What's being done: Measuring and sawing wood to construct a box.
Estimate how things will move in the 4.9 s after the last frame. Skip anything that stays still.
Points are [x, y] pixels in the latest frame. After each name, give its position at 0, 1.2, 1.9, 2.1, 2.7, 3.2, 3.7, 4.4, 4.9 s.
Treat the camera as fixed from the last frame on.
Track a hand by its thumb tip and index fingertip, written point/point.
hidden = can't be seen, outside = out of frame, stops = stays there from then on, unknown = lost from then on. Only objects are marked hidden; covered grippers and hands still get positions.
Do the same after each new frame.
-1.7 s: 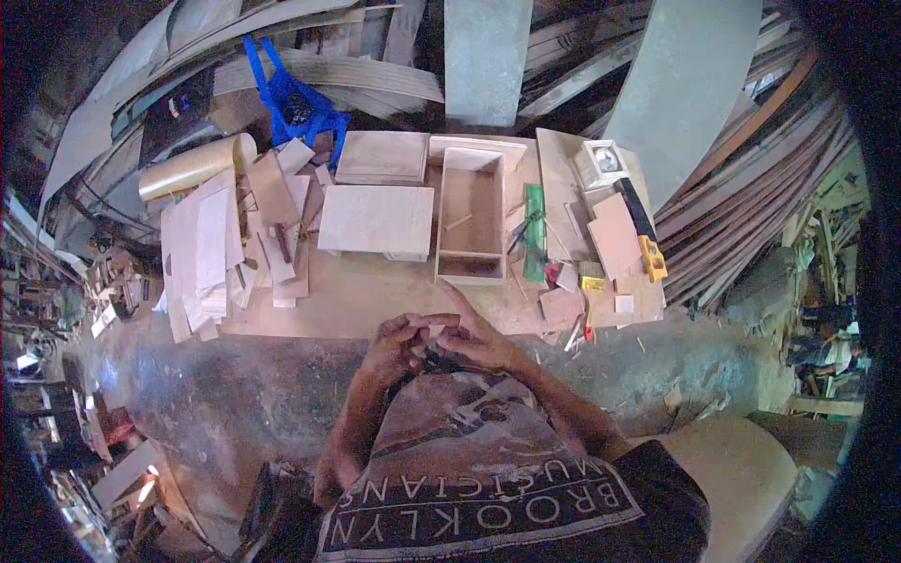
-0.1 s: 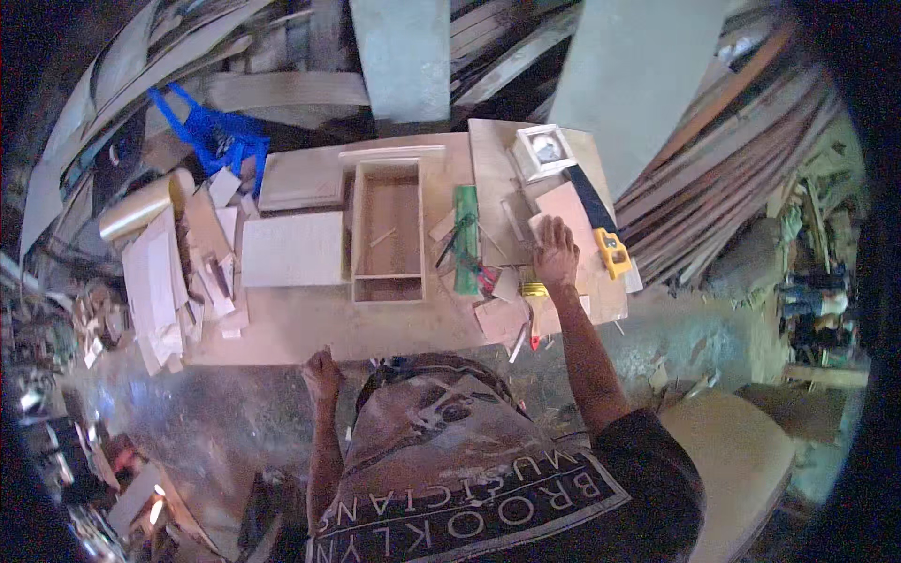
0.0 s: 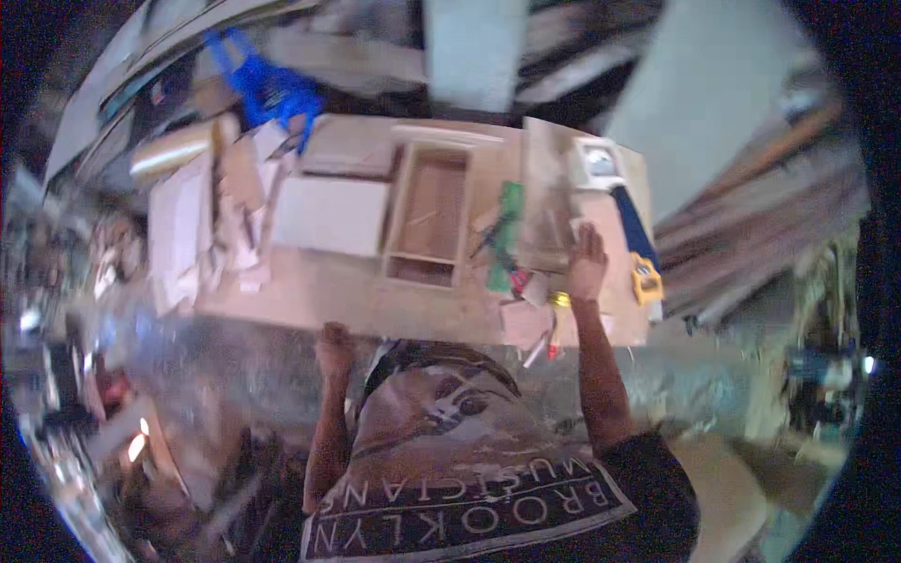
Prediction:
pale plywood panel: [184, 225] [179, 222] [419, 182] [460, 171] [441, 178] [462, 169] [513, 216] [530, 219] [526, 188]
left hand: [345, 324]/[343, 334] [215, 258]/[185, 244] [315, 288]/[289, 238] [324, 276]/[302, 237] [311, 274]/[297, 252] [378, 193]/[381, 170] [469, 207]/[476, 195] [424, 236]/[427, 226] [409, 250]/[410, 242]
right hand: [576, 251]/[583, 225] [331, 300]/[331, 269] [459, 195]/[456, 196] [502, 175]/[501, 172] [479, 182]/[478, 176] [533, 187]/[534, 185] [581, 232]/[593, 209] [575, 233]/[583, 228] [573, 204]/[578, 188]

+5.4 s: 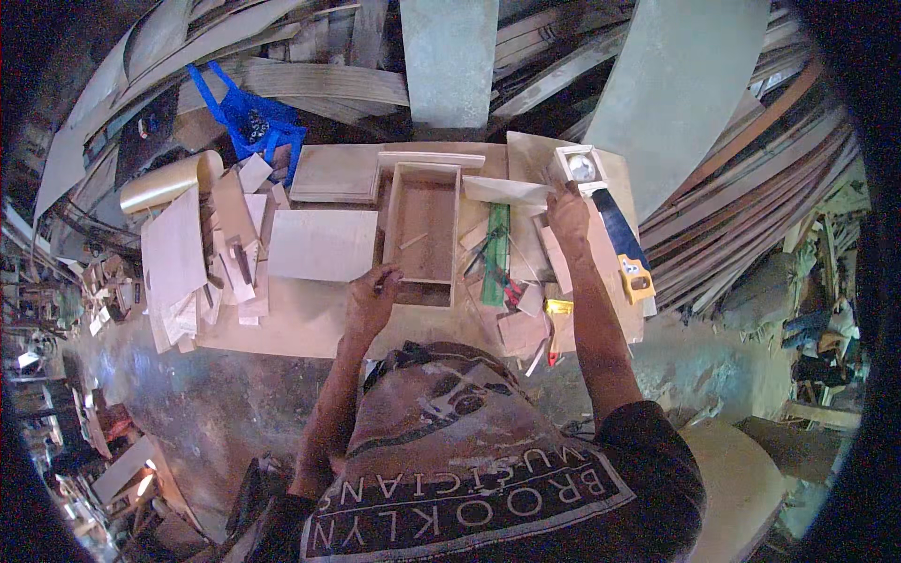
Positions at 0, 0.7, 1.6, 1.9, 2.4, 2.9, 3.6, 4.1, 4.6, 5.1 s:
pale plywood panel: [507, 191] [512, 184] [428, 341] [416, 332] [419, 306] [414, 312] [421, 339] stops
left hand: [398, 276]/[396, 268] [395, 280]/[394, 274] [374, 336]/[375, 323] [371, 318]/[371, 311] [371, 302]/[371, 299] [368, 311]/[368, 306] [377, 332]/[376, 327] [383, 340]/[384, 332] [357, 332]/[356, 324] [371, 332]/[369, 329]
right hand: [550, 197]/[556, 181] [558, 192]/[561, 178] [484, 338]/[487, 329] [466, 329]/[472, 319] [461, 310]/[472, 301] [459, 319]/[471, 310] [471, 341]/[479, 332] stops

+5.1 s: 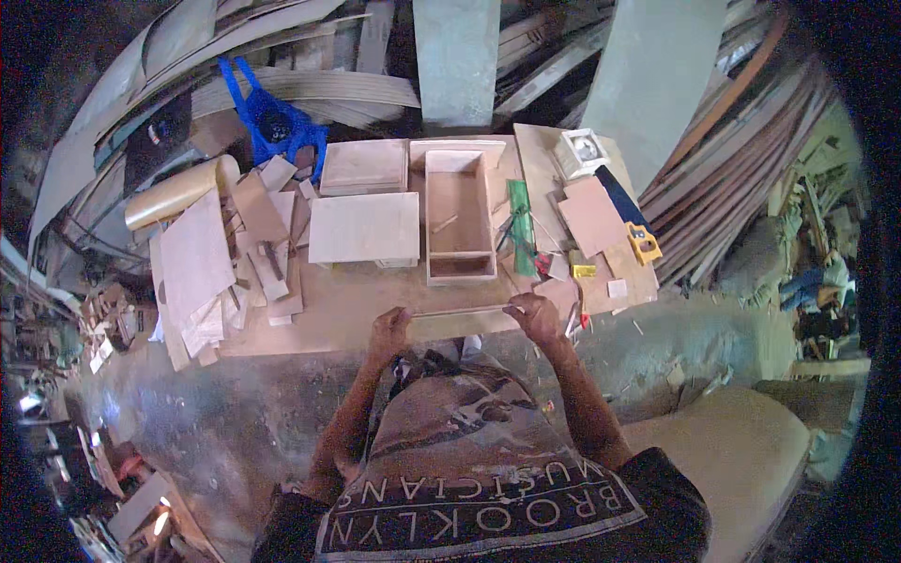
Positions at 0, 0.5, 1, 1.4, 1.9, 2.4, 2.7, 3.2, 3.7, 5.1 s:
pale plywood panel: [459, 321] [460, 322] [456, 323] [456, 322] [469, 317] [470, 326] [467, 321] [456, 317] [459, 318] [483, 302]
left hand: [410, 317]/[406, 316] [405, 317]/[401, 315] [403, 317]/[401, 314] [404, 318]/[401, 312] [425, 323]/[413, 314] [419, 329]/[416, 322] [416, 322]/[412, 315] [396, 322]/[399, 315] [405, 327]/[408, 317] [427, 301]/[427, 293]
right hand: [507, 308]/[513, 303] [501, 312]/[504, 309] [498, 316]/[503, 310] [500, 314]/[500, 308] [518, 307]/[511, 299] [516, 321]/[520, 312] [516, 316]/[520, 306] [534, 282]/[540, 267] [513, 285]/[524, 251] [535, 296]/[536, 288]

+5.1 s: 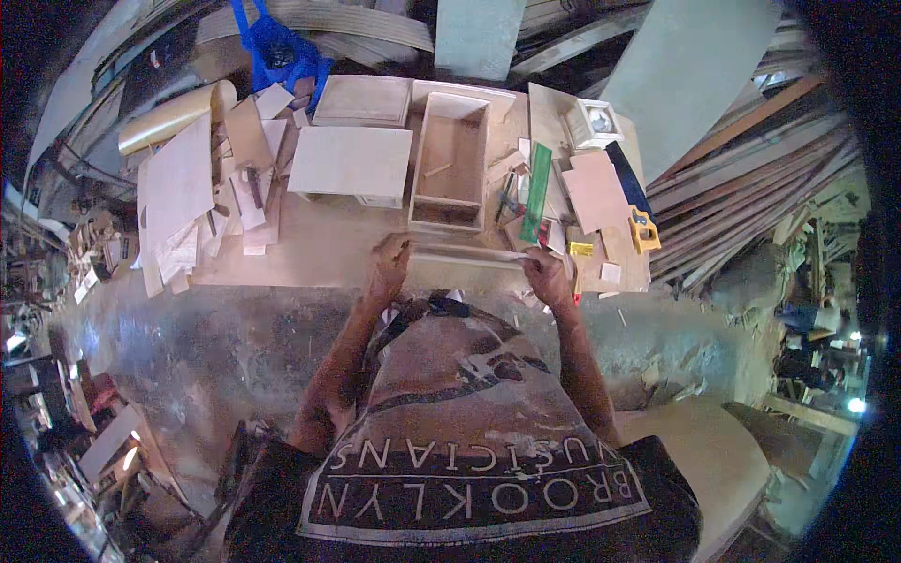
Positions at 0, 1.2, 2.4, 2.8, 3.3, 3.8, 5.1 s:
pale plywood panel: [466, 258] [441, 261] [425, 276] [435, 273] [426, 276] [432, 273] [416, 279]
green plastic ruler: [536, 193] [536, 193] [537, 182] [569, 163] [554, 138] stops
yellow paintbrush with red tip: [580, 262] [580, 262] [580, 262] [580, 262] [580, 262] [580, 256] [612, 182]
left hand: [408, 247]/[409, 238] [419, 267]/[414, 244] [369, 278]/[374, 270] [383, 281]/[382, 271] [374, 285]/[374, 274] [378, 271]/[381, 264] [369, 287]/[360, 272]
right hand: [523, 261]/[525, 253] [470, 260]/[470, 246] [511, 235]/[532, 209] [580, 227]/[580, 197] [551, 273]/[576, 248] [555, 285]/[573, 267] [548, 252]/[557, 252]

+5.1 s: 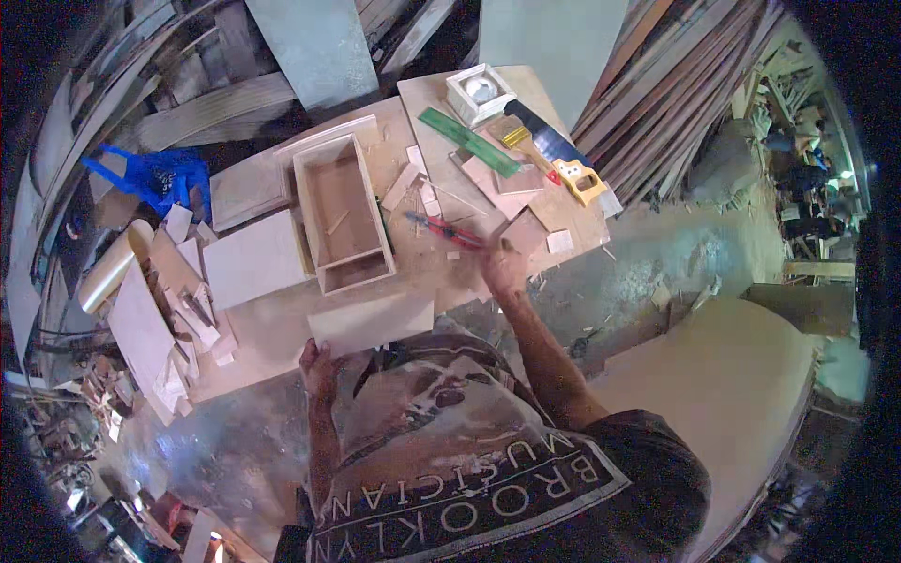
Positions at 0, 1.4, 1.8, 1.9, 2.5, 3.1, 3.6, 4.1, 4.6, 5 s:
pale plywood panel: [373, 322] [368, 323] [373, 323] [375, 322] [357, 335] [287, 399] [331, 372] [389, 320] [402, 298] [410, 285]
pinkish-brown plywood offcut: [520, 236] [502, 250] [508, 250] [514, 251] [528, 285] [184, 248] [182, 262] stops
left hand: [332, 349]/[321, 336] [335, 357]/[325, 346] [337, 350]/[330, 335] [328, 352]/[325, 337] [318, 361]/[319, 349] [278, 438]/[280, 435] [294, 398]/[294, 385] [348, 336]/[347, 328] [349, 303]/[347, 298] [357, 295]/[351, 288]
right hand: [487, 249]/[496, 245] [507, 259]/[536, 252] [510, 275]/[524, 273] [519, 280]/[515, 281] [524, 332]/[526, 308] [193, 244]/[189, 232] [311, 356]/[294, 329] [445, 302]/[441, 295] [454, 271]/[449, 265] [461, 261]/[456, 255]

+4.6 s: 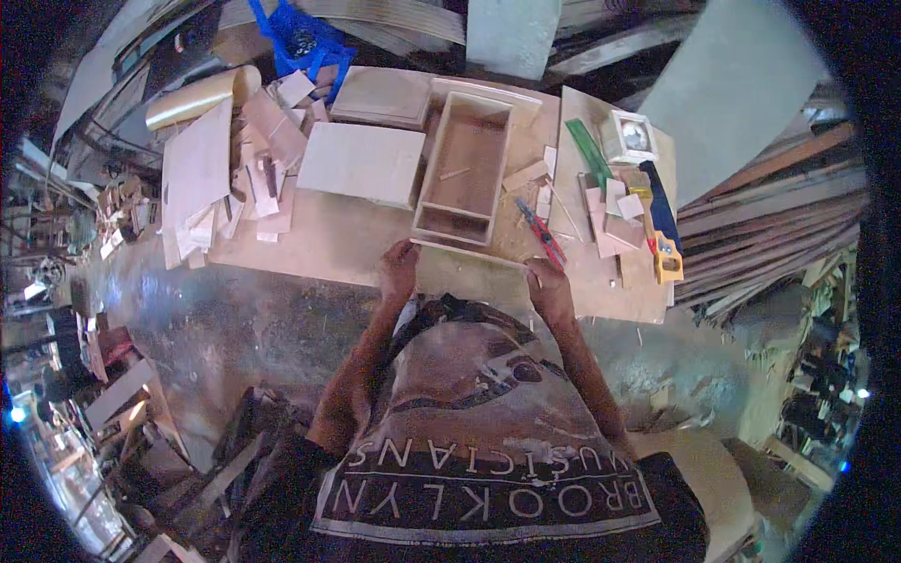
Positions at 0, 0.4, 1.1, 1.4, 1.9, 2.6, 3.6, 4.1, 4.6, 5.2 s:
pale plywood panel: [469, 272] [483, 264] [486, 251] [485, 250] [483, 249] [477, 255] [458, 256] [459, 255] [480, 264] [478, 267]
left hand: [416, 250]/[415, 244] [428, 247]/[424, 237] [436, 243]/[433, 238] [435, 241]/[431, 239] [431, 242]/[430, 239] [428, 244]/[425, 239] [423, 250]/[415, 237] [422, 244]/[419, 234] stops
right hand: [529, 274]/[528, 266] [539, 269]/[539, 260] [541, 265]/[541, 258] [540, 265]/[541, 258] [540, 264]/[539, 258] [535, 267]/[536, 258] [473, 253]/[466, 228] [477, 260]/[472, 238] [517, 279]/[535, 272] [520, 269]/[529, 266]

